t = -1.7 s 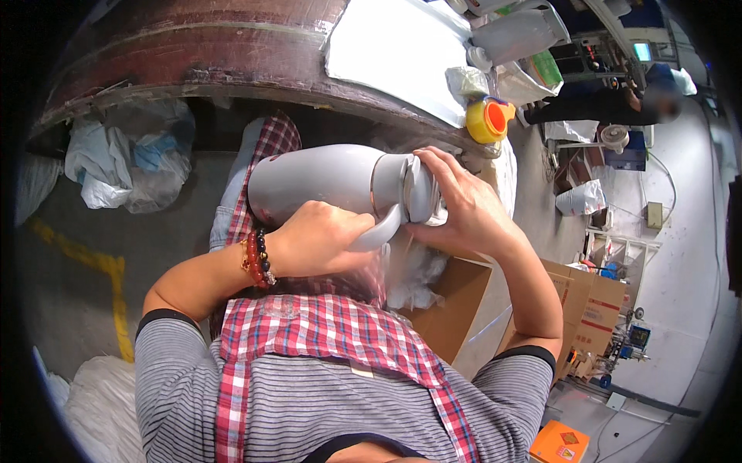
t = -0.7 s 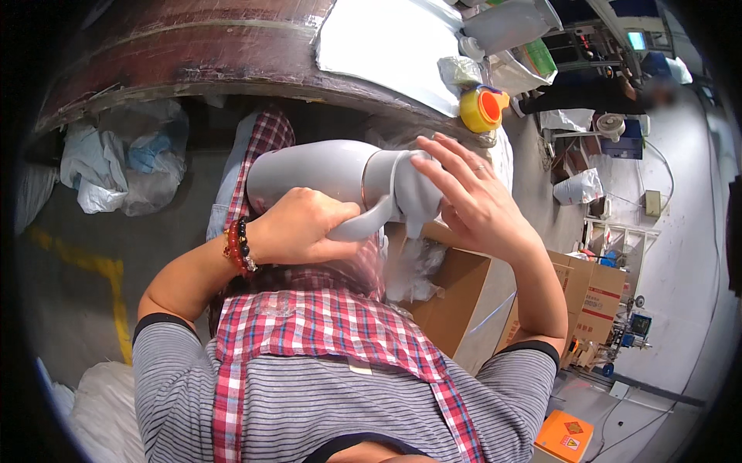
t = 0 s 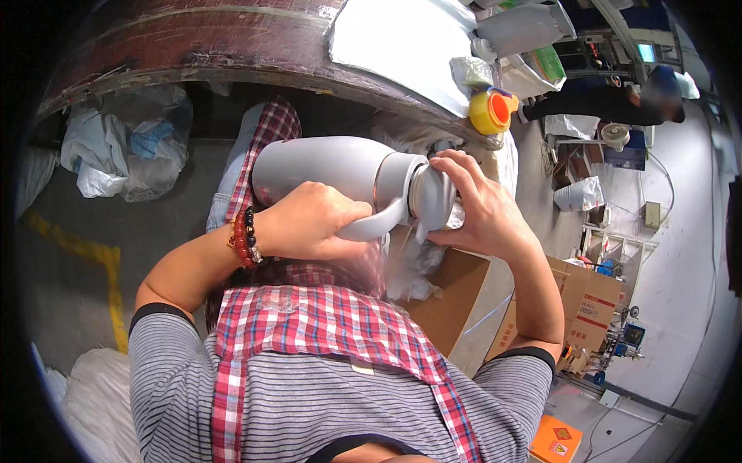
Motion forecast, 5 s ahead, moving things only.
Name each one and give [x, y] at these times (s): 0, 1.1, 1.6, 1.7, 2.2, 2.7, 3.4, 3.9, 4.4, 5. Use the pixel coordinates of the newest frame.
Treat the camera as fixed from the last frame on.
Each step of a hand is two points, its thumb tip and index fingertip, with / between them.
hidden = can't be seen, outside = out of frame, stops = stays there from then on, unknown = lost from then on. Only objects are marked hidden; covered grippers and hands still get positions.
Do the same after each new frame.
grey thermos jug: [328, 176] [327, 175] [333, 176] [330, 178] [330, 165] [330, 147] [359, 163] stops
grey jug lid: [434, 197] [419, 189] [404, 194] [403, 197] [422, 155] [400, 58] [389, 87] stops
clear plastic bag: hidden hidden hidden hidden hidden hidden [403, 34] [407, 33] [409, 47] [392, 111]
left hand: [365, 249]/[357, 227] [354, 241]/[350, 224] [336, 229]/[336, 218] [334, 230]/[335, 218] [379, 198]/[368, 177] [347, 39]/[340, 72] [395, 38]/[375, 48] [393, 47]/[386, 52] [352, 59]/[351, 53] [327, 124]/[328, 119]
right hand: [436, 236]/[433, 163] [461, 196]/[428, 149] [435, 227]/[398, 211] [425, 242]/[394, 207] [407, 180]/[417, 129] [446, 47]/[433, 44] [428, 39]/[412, 43] [428, 40]/[415, 44] [471, 78]/[454, 75] [461, 135]/[435, 139]

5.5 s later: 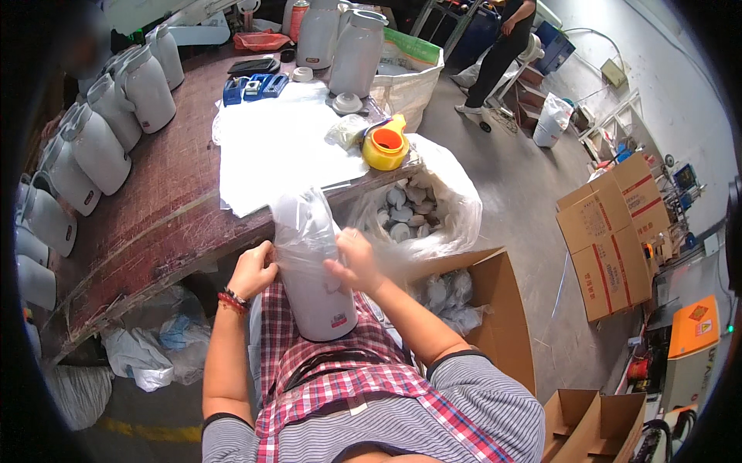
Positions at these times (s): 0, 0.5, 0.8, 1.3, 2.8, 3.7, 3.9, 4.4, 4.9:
grey thermos jug: [315, 272] [306, 270] [306, 262] [307, 266] [434, 399] [458, 359] [458, 359] hidden hidden
grey jug lid: [301, 212] [283, 212] [287, 210] [283, 208] hidden hidden hidden hidden hidden
clear plastic bag: [306, 231] [293, 242] [299, 255] [302, 260] [433, 396] [457, 357] [457, 357] hidden hidden
grey thermos jug: [70, 176] [70, 176] [70, 176] [70, 176] [70, 176] [70, 176] [70, 176] [70, 176] [60, 200]
left hand: [273, 266]/[276, 254] [287, 290]/[278, 255] [340, 333]/[338, 328] [331, 321]/[328, 315] [293, 329]/[290, 326] [281, 333]/[277, 329] [262, 307]/[260, 305] [52, 223]/[35, 237] unknown
right hand: [325, 261]/[337, 249] [340, 257]/[339, 242] [341, 230]/[319, 214] [312, 216]/[286, 210] [441, 390]/[452, 389] [452, 315]/[453, 307] [430, 242]/[430, 233] [412, 198]/[417, 192] [427, 183]/[434, 178]

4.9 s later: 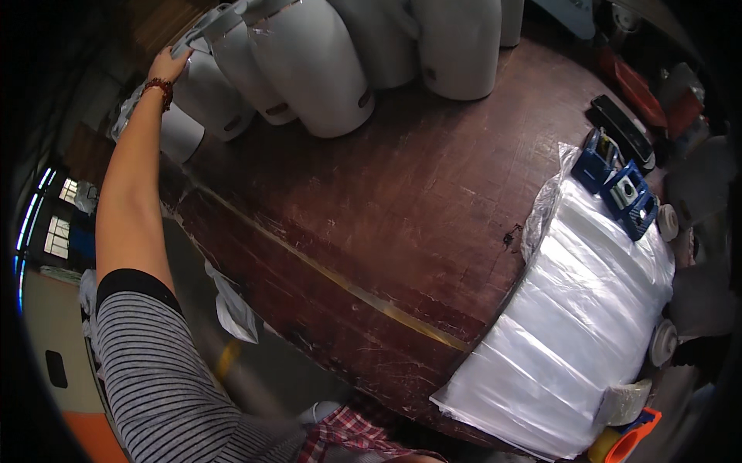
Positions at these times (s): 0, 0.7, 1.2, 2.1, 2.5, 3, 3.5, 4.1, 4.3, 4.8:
grey thermos jug: [249, 67] [159, 215] outside outside outside outside outside outside outside [409, 461]
grey jug lid: hidden [573, 444] outside outside outside outside outside outside [412, 453] [474, 412]
left hand: [195, 47]/[171, 44] [162, 161]/[151, 159] outside outside outside outside outside outside outside/[417, 416] [444, 437]/[477, 396]
right hand: [607, 403]/[615, 401] [569, 442]/[580, 439] outside outside outside outside outside outside [552, 426]/[551, 414] [567, 348]/[554, 344]

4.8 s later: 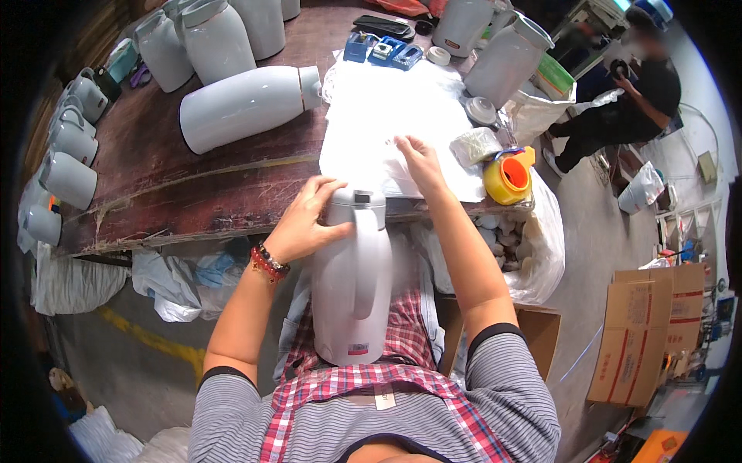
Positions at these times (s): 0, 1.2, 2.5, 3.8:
grey thermos jug: [351, 281] [388, 286] [380, 300] [388, 292]
grey jug lid: [357, 199] [409, 222] [389, 226] hidden
clear plastic bag: [388, 145] [409, 221] [383, 242] [387, 275]
left hand: [350, 226]/[346, 182] [345, 253]/[346, 250] [353, 265]/[334, 231] [364, 322]/[344, 292]
right hand: [396, 139]/[389, 146] [485, 219]/[466, 236] [411, 282]/[406, 277] [375, 221]/[364, 207]

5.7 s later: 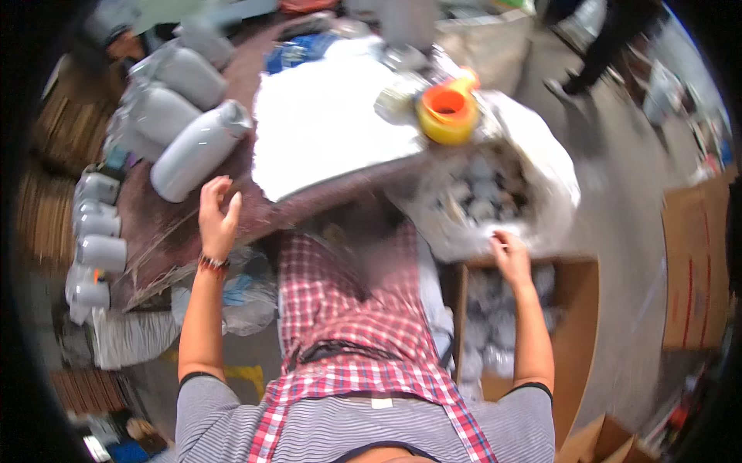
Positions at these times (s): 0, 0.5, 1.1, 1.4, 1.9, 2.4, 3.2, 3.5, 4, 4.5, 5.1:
grey thermos jug: [199, 150] [197, 155] [224, 181] [219, 200] [333, 274] [339, 279] [351, 278] [351, 273] [352, 272] [350, 273] [358, 281]
grey jug lid: hidden hidden hidden [497, 226] [455, 214] [386, 241] [414, 254] [415, 241] [394, 250] [391, 247] [397, 272]
left hand: [240, 200]/[234, 188] [191, 153]/[172, 129] [197, 153]/[196, 156] [168, 176]/[169, 184] [295, 272]/[289, 274] [315, 284]/[305, 280] [329, 294]/[317, 286] [318, 288]/[307, 281] [316, 287]/[306, 283] [308, 275]/[302, 272] [319, 272]/[318, 272]
right hand: [490, 253]/[494, 242] [515, 237]/[525, 206] [506, 233]/[512, 208] [494, 233]/[502, 214] [458, 213]/[456, 187] [353, 289]/[355, 223] [372, 265]/[366, 229] [388, 257]/[400, 210] [363, 317]/[358, 268] [408, 318]/[368, 290] [360, 296]/[379, 255]

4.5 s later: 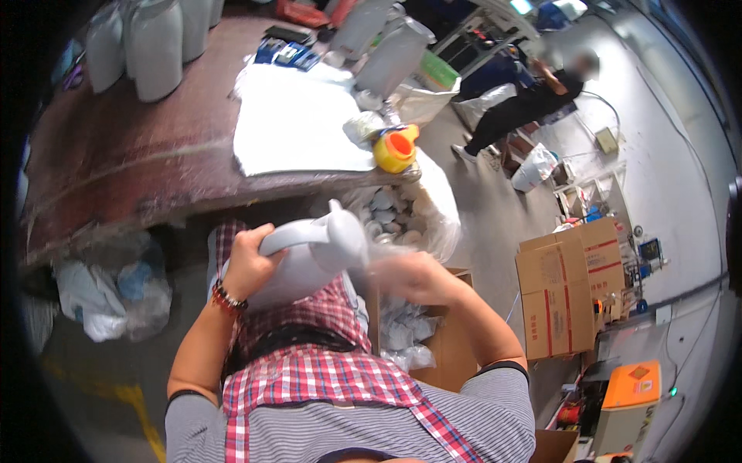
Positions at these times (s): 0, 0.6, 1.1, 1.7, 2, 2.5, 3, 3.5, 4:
grey thermos jug: [290, 264] [292, 273] [265, 250] [255, 256] [267, 256] stops
grey jug lid: [347, 237] [346, 260] [293, 178] [256, 166] [268, 177] stops
clear plastic bag: hidden hidden hidden [281, 129] [270, 118] [272, 125] [262, 171] [276, 183] [293, 228]
left hand: [286, 249]/[279, 247] [300, 247]/[294, 248] [253, 214]/[257, 215] [243, 194]/[246, 215] [247, 120]/[250, 132] [235, 154]/[231, 150] [224, 211]/[225, 217] [229, 223]/[226, 236] [272, 320]/[278, 314]
right hand: [388, 279]/[367, 254] [344, 266]/[358, 235] [325, 168]/[320, 152] [306, 123]/[301, 130] [268, 114]/[262, 118] [313, 129]/[303, 137] [279, 195]/[289, 190] [300, 212]/[303, 212] [332, 268]/[329, 258]

